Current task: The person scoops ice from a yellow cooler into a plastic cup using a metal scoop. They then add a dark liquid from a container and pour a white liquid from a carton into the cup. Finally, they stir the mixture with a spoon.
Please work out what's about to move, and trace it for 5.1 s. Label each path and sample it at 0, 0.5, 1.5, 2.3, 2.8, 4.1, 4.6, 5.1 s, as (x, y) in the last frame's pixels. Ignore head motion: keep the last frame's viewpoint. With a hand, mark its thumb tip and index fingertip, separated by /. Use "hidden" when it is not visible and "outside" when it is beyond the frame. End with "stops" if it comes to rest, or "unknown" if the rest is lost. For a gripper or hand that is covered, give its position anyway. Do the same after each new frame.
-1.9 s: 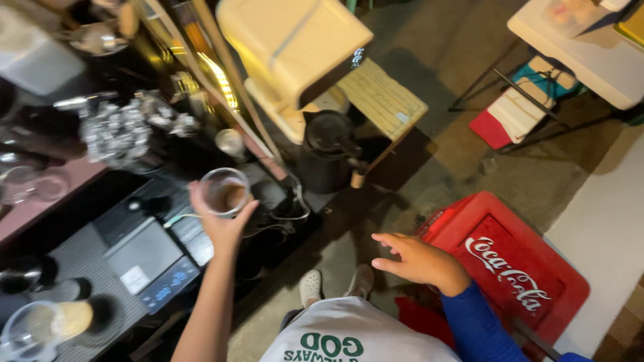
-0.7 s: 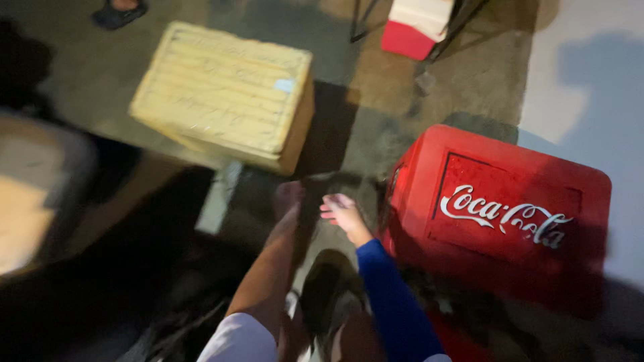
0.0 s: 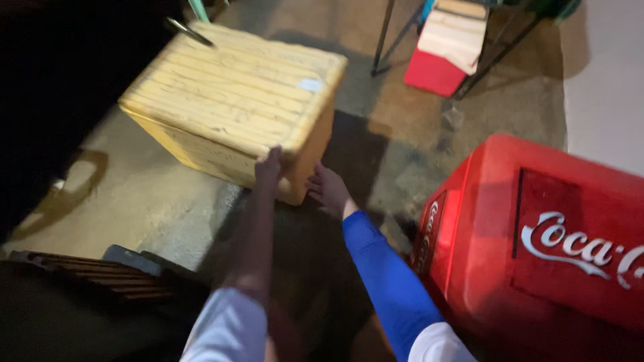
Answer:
yellow cooler lid: (236, 88) (343, 135) (559, 207) stops
yellow ice cooler box: (236, 161) (202, 152) (169, 162) (190, 193) (212, 180) (191, 213) (207, 217) (150, 307)
left hand: (277, 142)/(282, 152) (279, 193)/(261, 178) (251, 197)/(241, 194) (238, 277)/(230, 256) (193, 202)/(161, 198) (209, 289)/(209, 288) (214, 308)/(214, 305) (248, 222)/(247, 207)
right hand: (315, 161)/(309, 167) (408, 228)/(398, 210) outside (231, 239)/(225, 228) (227, 263)/(228, 255) (250, 315)/(258, 304) (259, 335)/(264, 315) (221, 249)/(240, 213)

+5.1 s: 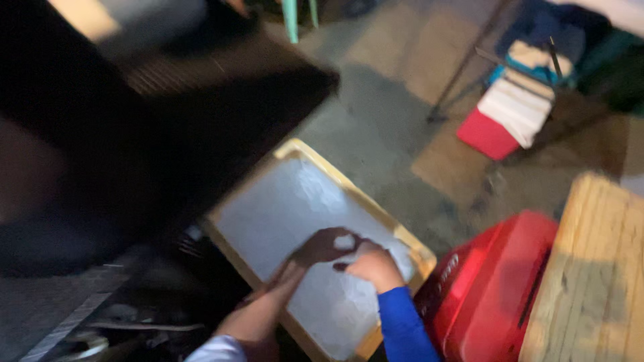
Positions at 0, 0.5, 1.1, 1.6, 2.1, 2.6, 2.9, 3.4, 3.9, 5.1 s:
left hand: (353, 249)/(348, 235) (450, 319)/(471, 278) unknown
right hand: (338, 268)/(351, 241) (417, 280)/(406, 254) unknown

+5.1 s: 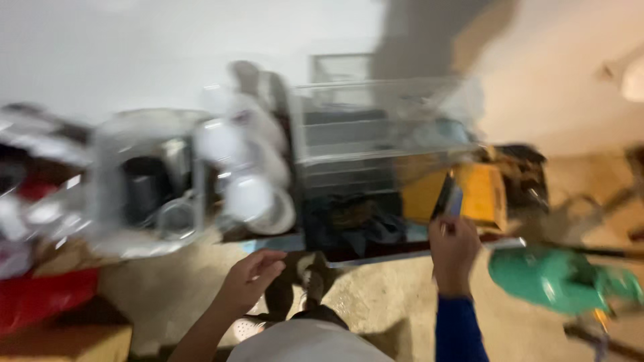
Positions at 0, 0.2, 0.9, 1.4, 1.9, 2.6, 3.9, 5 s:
metal ice scoop: (447, 201) (327, 264) outside outside outside outside outside outside
left hand: (278, 265)/(283, 257) (253, 297)/(252, 268) outside outside outside outside outside outside
right hand: (439, 218)/(444, 220) (338, 277)/(343, 274) outside outside outside outside outside outside

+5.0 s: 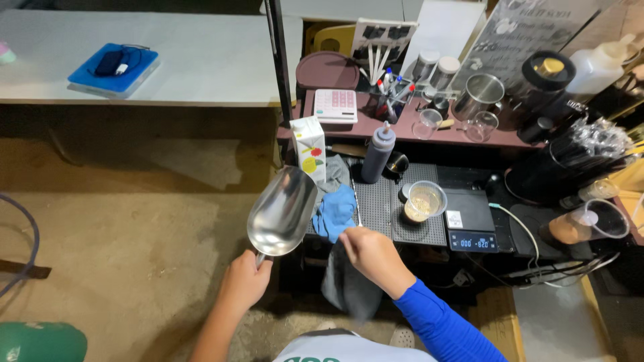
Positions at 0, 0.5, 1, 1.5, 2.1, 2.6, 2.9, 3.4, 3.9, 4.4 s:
metal ice scoop: (282, 213) (330, 201) (314, 230) (313, 226) (313, 230) (319, 270) (323, 258) (336, 211) (276, 224) (323, 218)
grey wiping cloth: (349, 282) (293, 253) (325, 182) (329, 173) (369, 179) (325, 248) (355, 239) (324, 264) (338, 223) (305, 231)
left hand: (269, 258)/(256, 268) (300, 271)/(295, 264) (307, 260)/(299, 257) (300, 263)/(291, 256) (284, 274)/(280, 264) (285, 283)/(278, 274) (287, 285)/(283, 272) (310, 269)/(301, 253) (259, 275)/(247, 273) (295, 273)/(286, 263)
right hand: (343, 240)/(349, 243) (294, 244)/(293, 226) (336, 180)/(334, 167) (340, 173)/(337, 161) (386, 175)/(379, 160) (327, 250)/(326, 237) (359, 221)/(357, 216) (318, 237)/(317, 229) (348, 204)/(347, 201) (306, 259)/(299, 251)

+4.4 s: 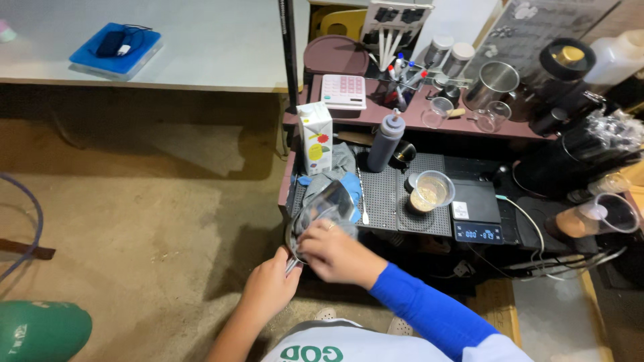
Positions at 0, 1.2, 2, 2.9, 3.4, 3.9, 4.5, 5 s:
clear plastic cup with brown liquid: (595, 217) (595, 217) outside (550, 281) (531, 286) (526, 287) (537, 282) (557, 280)
metal ice scoop: (324, 211) (612, 246) (596, 361) (514, 297) (518, 296) (517, 283) (536, 280) (554, 313)
grey wiping cloth: (307, 226) (414, 150) hidden hidden hidden hidden hidden hidden
left hand: (297, 268)/(287, 258) (529, 240)/(525, 201) (558, 222)/(557, 191) (511, 297)/(514, 275) (498, 302)/(503, 283) (496, 305)/(498, 284) (499, 300)/(500, 279) (518, 291)/(523, 268)
right hand: (308, 254)/(301, 247) (550, 258)/(543, 245) outside (521, 310)/(519, 311) (519, 307)/(518, 310) (513, 291)/(511, 293) (531, 299)/(534, 300) (564, 340)/(568, 344)

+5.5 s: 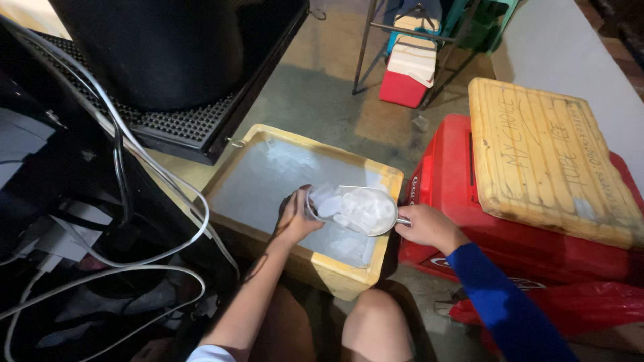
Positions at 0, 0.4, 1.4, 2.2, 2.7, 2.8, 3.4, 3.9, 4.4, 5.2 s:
clear plastic cup with brown liquid: (319, 204) (315, 203) (313, 206) (280, 212) (283, 212) (282, 212) (276, 207) (280, 208) (273, 217) (267, 212)
metal ice scoop: (360, 210) (362, 212) (369, 214) (368, 188) (348, 218) (353, 221) (340, 208) (318, 207) (315, 196) (328, 178)
left hand: (322, 223)/(308, 186) (326, 218)/(309, 185) (329, 217)/(308, 187) (301, 221)/(272, 201) (304, 222)/(287, 202) (302, 222)/(290, 205) (298, 219)/(278, 198) (299, 220)/(279, 198) (295, 221)/(264, 204) (288, 218)/(260, 199)
right hand: (398, 226)/(399, 220) (399, 227)/(400, 220) (406, 230)/(406, 222) (382, 195)/(390, 195) (363, 221)/(370, 219) (373, 222)/(374, 223) (358, 212)/(360, 211) (330, 220)/(334, 221) (326, 215)/(330, 217) (352, 201)/(358, 198)

